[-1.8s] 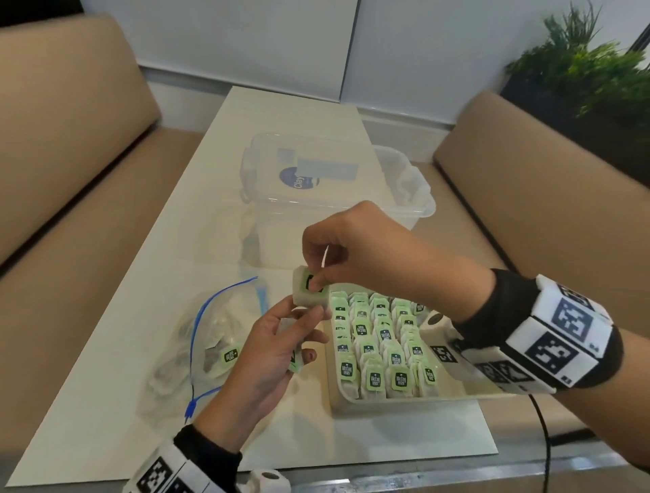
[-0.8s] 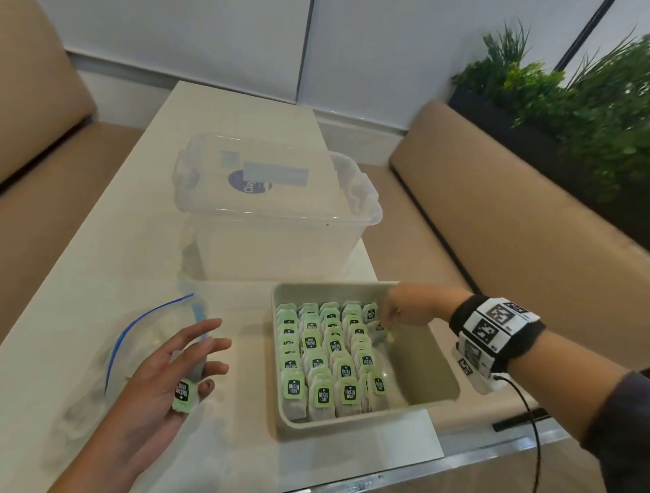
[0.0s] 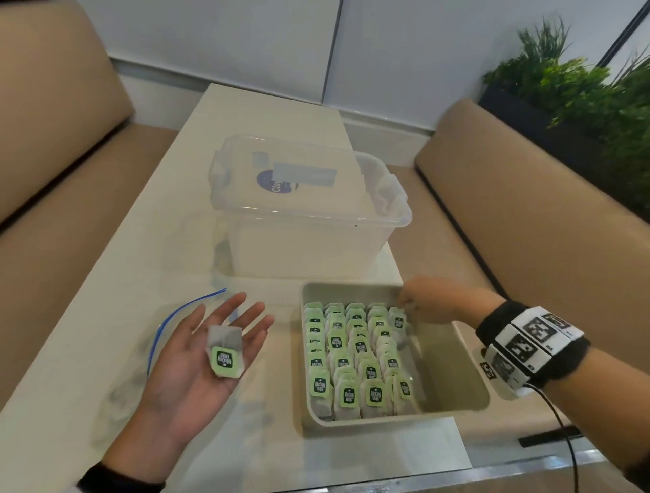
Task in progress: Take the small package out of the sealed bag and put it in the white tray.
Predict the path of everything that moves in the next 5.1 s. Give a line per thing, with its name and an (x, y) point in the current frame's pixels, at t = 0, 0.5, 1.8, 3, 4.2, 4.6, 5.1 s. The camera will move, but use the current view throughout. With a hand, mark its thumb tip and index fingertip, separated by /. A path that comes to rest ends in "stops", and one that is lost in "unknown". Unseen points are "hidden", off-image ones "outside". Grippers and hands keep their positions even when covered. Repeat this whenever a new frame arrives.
clear zip bag with blue seal: (157, 351) (157, 351) (157, 351) (157, 351) (171, 351) (160, 353) (160, 353)
tea bag with green tag: (224, 353) (237, 335) (407, 322) (400, 332) stops
left hand: (220, 310)/(252, 293) (236, 314)/(255, 284) unknown
right hand: (409, 307)/(395, 307) (252, 358)/(242, 344) (408, 312)/(398, 318) (417, 322)/(398, 324) (151, 375)/(159, 360) (135, 376)/(156, 383) (148, 368)/(155, 379)

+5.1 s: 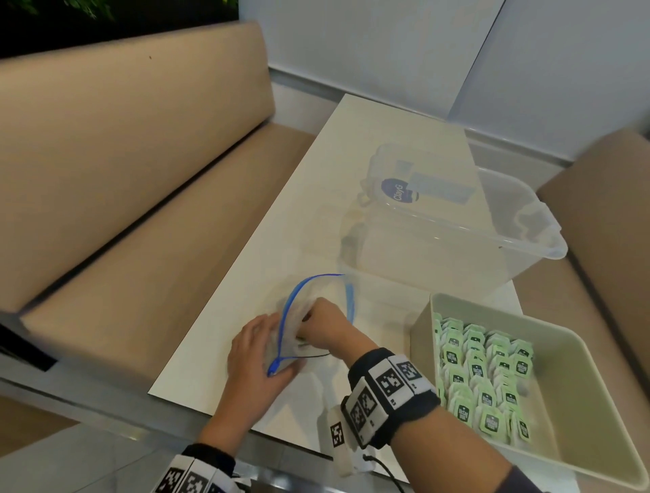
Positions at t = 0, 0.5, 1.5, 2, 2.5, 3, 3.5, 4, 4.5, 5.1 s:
tea bag with green tag: hidden (322, 310) (366, 256) (373, 304) (453, 285) (518, 270) (553, 316) (546, 407) (536, 388) (584, 392)
tea bag with green tag: hidden (314, 313) (347, 245) (356, 309) (418, 322) (549, 300) (506, 328) (412, 338) (438, 349) (476, 345)
tea bag with green tag: hidden (304, 331) (313, 297) (350, 349) (374, 350) (440, 344) (417, 354) (360, 354) (376, 364) (392, 375)
left hand: (307, 362)/(281, 314) (308, 357)/(284, 312) (296, 254)/(330, 255) (340, 284)/(378, 284) (404, 300)/(410, 289) (491, 295)/(493, 282) (465, 307)/(465, 293) (382, 305)/(402, 307) (392, 323)/(413, 318) (431, 330)/(438, 332)
right hand: (296, 326)/(303, 337) (315, 310)/(321, 314) (335, 253)/(327, 242) (355, 284)/(340, 261) (440, 278)/(438, 248) (533, 257)/(519, 257) (564, 303)/(539, 303) (561, 390)/(540, 399) (555, 376)/(530, 377) (463, 351)/(445, 328)

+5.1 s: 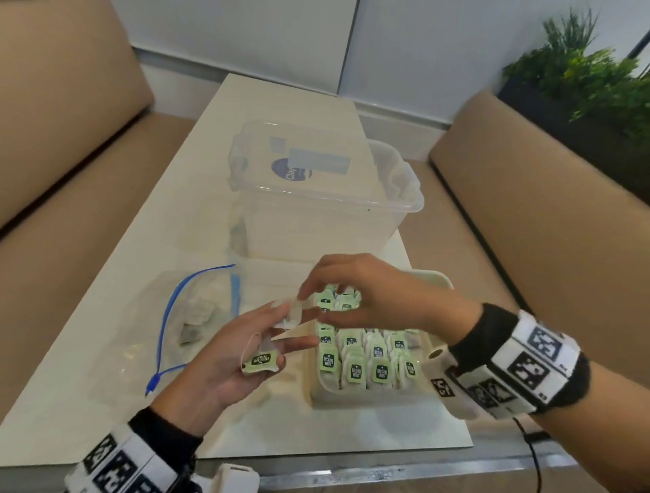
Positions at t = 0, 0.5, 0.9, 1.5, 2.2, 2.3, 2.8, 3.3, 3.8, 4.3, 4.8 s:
tea bag with green tag: (289, 313) (288, 293) (290, 282) (306, 283) (424, 343) (421, 342) (415, 340) (415, 340) (415, 340) (415, 340) hidden
tea bag with green tag: (261, 359) (256, 369) (261, 359) (264, 363) (232, 355) (233, 355) (255, 337) (288, 316) (302, 281) (300, 267) (424, 334)
left hand: (293, 305)/(307, 303) (303, 292)/(310, 292) (291, 298)/(294, 282) (297, 296)/(300, 280) (241, 296)/(266, 284) (241, 297)/(266, 286) (258, 286)/(285, 277) (288, 294)/(307, 292) (309, 312)/(299, 266) (292, 294)/(285, 267) (266, 452)/(283, 401)
right hand: (321, 317)/(303, 299) (301, 275)/(301, 280) (313, 266)/(300, 258) (329, 265)/(315, 260) (434, 325)/(418, 337) (434, 323)/(416, 334) (416, 307)/(396, 307) (298, 309)/(278, 308) (299, 266)/(288, 263) (315, 255)/(312, 251) (429, 316)/(417, 325)

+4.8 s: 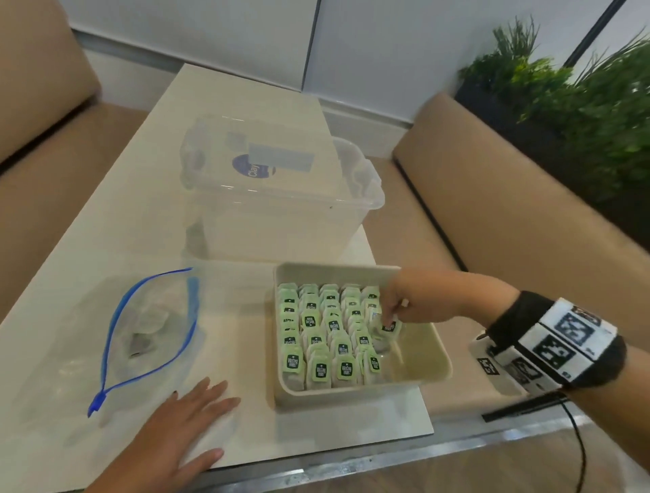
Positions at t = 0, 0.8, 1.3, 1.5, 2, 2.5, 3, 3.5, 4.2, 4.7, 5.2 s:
clear zip bag with blue seal: (140, 335) (140, 335) (140, 335) (140, 335) (118, 314) (83, 336) (105, 341) (118, 349) (113, 346) (105, 345) (105, 345)
tea bag with green tag: (386, 329) (384, 345) (382, 339) stops
tea bag with green tag: hidden hidden hidden hidden hidden hidden hidden hidden (107, 310) (138, 281) (208, 303)
tea bag with green tag: hidden hidden hidden hidden hidden hidden hidden hidden (136, 313) (149, 291) (220, 297)
left hand: (227, 464)/(245, 407) (227, 462)/(232, 410) (178, 428)/(196, 407) (119, 446)/(55, 350) (63, 375)/(58, 344) (25, 396)/(40, 356) (87, 398)/(34, 338) (81, 403)/(65, 346) (60, 407)/(28, 337) (145, 258)/(198, 262) (222, 281)/(246, 278)
right hand: (390, 311)/(379, 321) (388, 322)/(379, 336) (316, 294)/(290, 300) (153, 327)/(161, 331) (146, 314)/(147, 316) (86, 360)/(69, 313) (101, 354)/(118, 354) (115, 365)/(136, 368) (115, 338)/(120, 328) (133, 301)/(125, 281) (220, 329)/(203, 316)

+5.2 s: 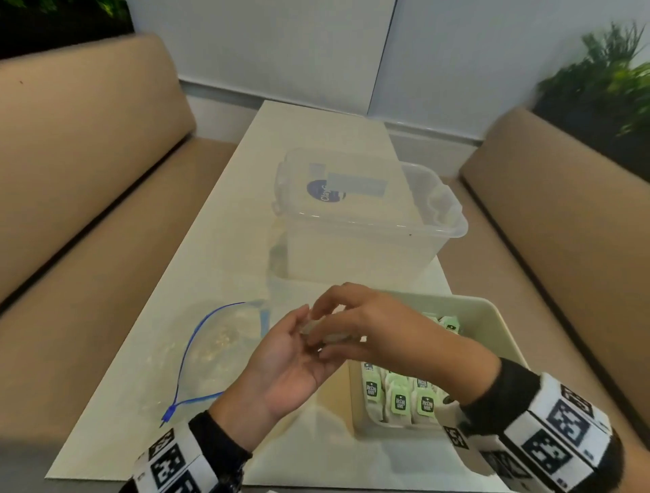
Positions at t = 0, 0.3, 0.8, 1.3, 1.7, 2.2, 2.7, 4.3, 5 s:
tea bag with green tag: (313, 328) (351, 305) (375, 293) (420, 312) (509, 412) (473, 389) (479, 389) (479, 389) hidden
tea bag with green tag: (317, 322) (346, 326) (358, 343) (352, 342) (323, 360) (317, 361) (346, 348) (383, 340) (489, 404)
left hand: (317, 305)/(339, 304) (330, 287)/(356, 291) (376, 321)/(378, 305) (374, 327)/(372, 307) (335, 341)/(343, 329) (327, 343)/(335, 331) (341, 343)/(356, 323) (389, 350)/(394, 338) (274, 485)/(288, 426)
right hand: (319, 352)/(304, 339) (352, 306)/(324, 291) (364, 284)/(360, 260) (428, 300)/(413, 308) (514, 385)/(500, 412) (486, 365)/(466, 383) (431, 343)/(423, 341) (369, 318)/(362, 315) (485, 389)/(476, 385)

